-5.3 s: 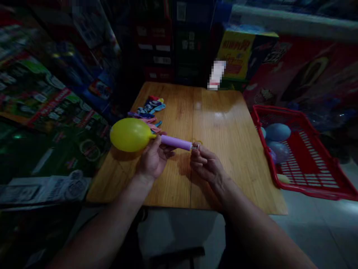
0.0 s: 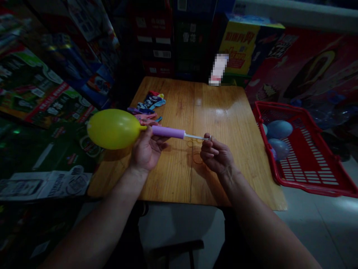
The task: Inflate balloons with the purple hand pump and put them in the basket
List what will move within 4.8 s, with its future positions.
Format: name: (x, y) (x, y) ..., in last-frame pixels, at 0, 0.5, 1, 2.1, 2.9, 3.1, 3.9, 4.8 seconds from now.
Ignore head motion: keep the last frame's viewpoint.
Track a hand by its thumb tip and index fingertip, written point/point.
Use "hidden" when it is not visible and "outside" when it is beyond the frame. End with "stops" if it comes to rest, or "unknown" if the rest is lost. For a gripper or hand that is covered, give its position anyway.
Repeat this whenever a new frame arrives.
yellow balloon: (114, 129) (118, 125) (130, 121) (114, 122) (124, 124) (127, 128) (128, 121) (117, 125)
purple hand pump: (168, 132) (172, 135) (179, 139) (170, 133) (180, 140) (178, 139) (178, 139) (170, 133)
left hand: (153, 127)/(159, 126) (155, 127)/(160, 127) (163, 132)/(167, 130) (154, 127)/(159, 126) (160, 131)/(166, 129) (163, 132)/(167, 131) (162, 131)/(166, 129) (155, 127)/(161, 127)
right hand: (206, 139)/(207, 137) (203, 139)/(204, 138) (197, 142)/(198, 141) (205, 139)/(206, 138) (201, 142)/(201, 141) (197, 143)/(197, 142) (199, 142)/(199, 141) (207, 139)/(209, 138)

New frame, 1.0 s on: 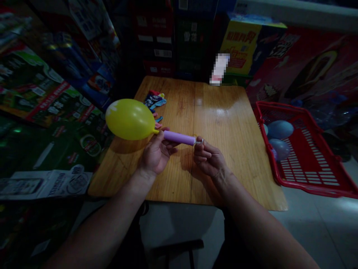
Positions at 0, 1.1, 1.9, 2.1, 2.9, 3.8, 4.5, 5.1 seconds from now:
yellow balloon: (130, 120) (114, 121) (124, 123) (126, 127) (128, 120) (117, 124) (116, 123) (113, 122)
purple hand pump: (180, 138) (170, 132) (180, 139) (178, 138) (178, 138) (171, 132) (171, 132) (167, 130)
left hand: (163, 131)/(167, 130) (154, 126)/(159, 125) (161, 130)/(166, 128) (163, 131)/(167, 130) (162, 130)/(166, 128) (155, 126)/(162, 126) stops
right hand: (198, 141)/(199, 140) (205, 138)/(207, 137) (201, 141)/(201, 140) (198, 142)/(198, 142) (199, 141)/(199, 140) (208, 138)/(209, 137) stops

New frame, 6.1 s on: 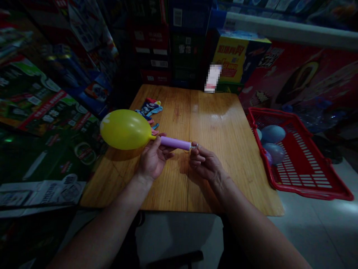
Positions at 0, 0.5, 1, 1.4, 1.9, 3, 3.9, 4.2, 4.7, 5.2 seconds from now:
yellow balloon: (126, 129) (119, 131) (105, 126) (125, 134) (119, 131) (115, 124) outside hidden outside outside
purple hand pump: (176, 143) (177, 144) (162, 137) (174, 143) (175, 145) (176, 144) (151, 159) stops
left hand: (161, 138)/(165, 137) (161, 137)/(164, 135) (149, 132)/(154, 131) (159, 136)/(163, 136) (160, 138)/(163, 137) (143, 134)/(149, 135) outside/(132, 266) outside unknown
right hand: (193, 147)/(192, 145) (196, 146)/(196, 144) (203, 143)/(203, 142) (192, 147)/(192, 146) (193, 148)/(192, 148) (176, 154)/(179, 148) outside unknown

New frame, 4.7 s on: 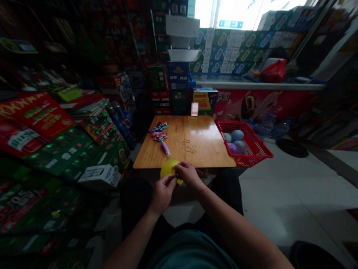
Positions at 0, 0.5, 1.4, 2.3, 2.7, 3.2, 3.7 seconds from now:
yellow balloon: (171, 171) (175, 186) (171, 174) (177, 167) (180, 171) (175, 170) (169, 173)
thin yellow rubber band: hidden hidden (193, 147) (183, 144) (179, 150) (172, 151) (174, 154)
left hand: (178, 178)/(179, 177) (178, 173)/(181, 163) (174, 159)/(175, 161) (176, 149)/(176, 151) (178, 150)/(178, 152) (174, 150)/(170, 148) (175, 155)/(175, 154)
right hand: (175, 168)/(176, 170) (178, 168)/(179, 171) (193, 145)/(192, 146) (183, 143)/(187, 146) (179, 147)/(182, 150) (173, 151)/(176, 153) (174, 151)/(179, 152)

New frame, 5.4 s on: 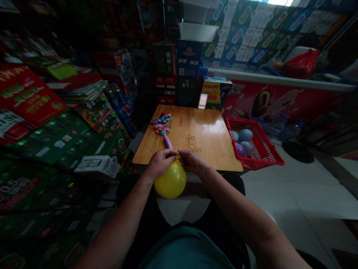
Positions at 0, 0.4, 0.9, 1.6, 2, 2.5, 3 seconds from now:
left hand: (178, 157)/(180, 155) (179, 157)/(176, 154) (175, 157)/(175, 157) (177, 155)/(176, 154) (179, 158)/(179, 155) (177, 161)/(176, 157) (173, 156)/(172, 156)
right hand: (175, 151)/(179, 155) (175, 153)/(178, 158) (171, 156)/(174, 161) (177, 155)/(180, 157) (176, 154)/(179, 157) (174, 156)/(176, 160) (177, 156)/(178, 159)

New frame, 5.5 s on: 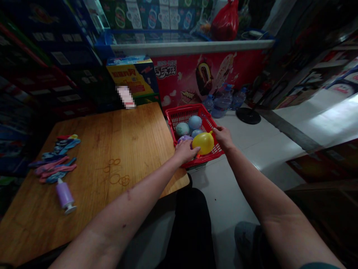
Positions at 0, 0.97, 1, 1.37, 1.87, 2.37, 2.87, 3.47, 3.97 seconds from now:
purple hand pump: (65, 195) (65, 195) (65, 195) (65, 195) (65, 195) (65, 195) (65, 195) (65, 195) (80, 191)
left hand: (200, 148)/(195, 143) (151, 245)/(157, 233) (148, 253)/(154, 240) outside outside outside (72, 253)/(86, 249) (39, 179)/(40, 167) (38, 173)/(46, 166)
right hand: (212, 129)/(212, 129) (189, 208)/(187, 199) (188, 214)/(186, 202) (198, 262)/(207, 237) outside outside unknown

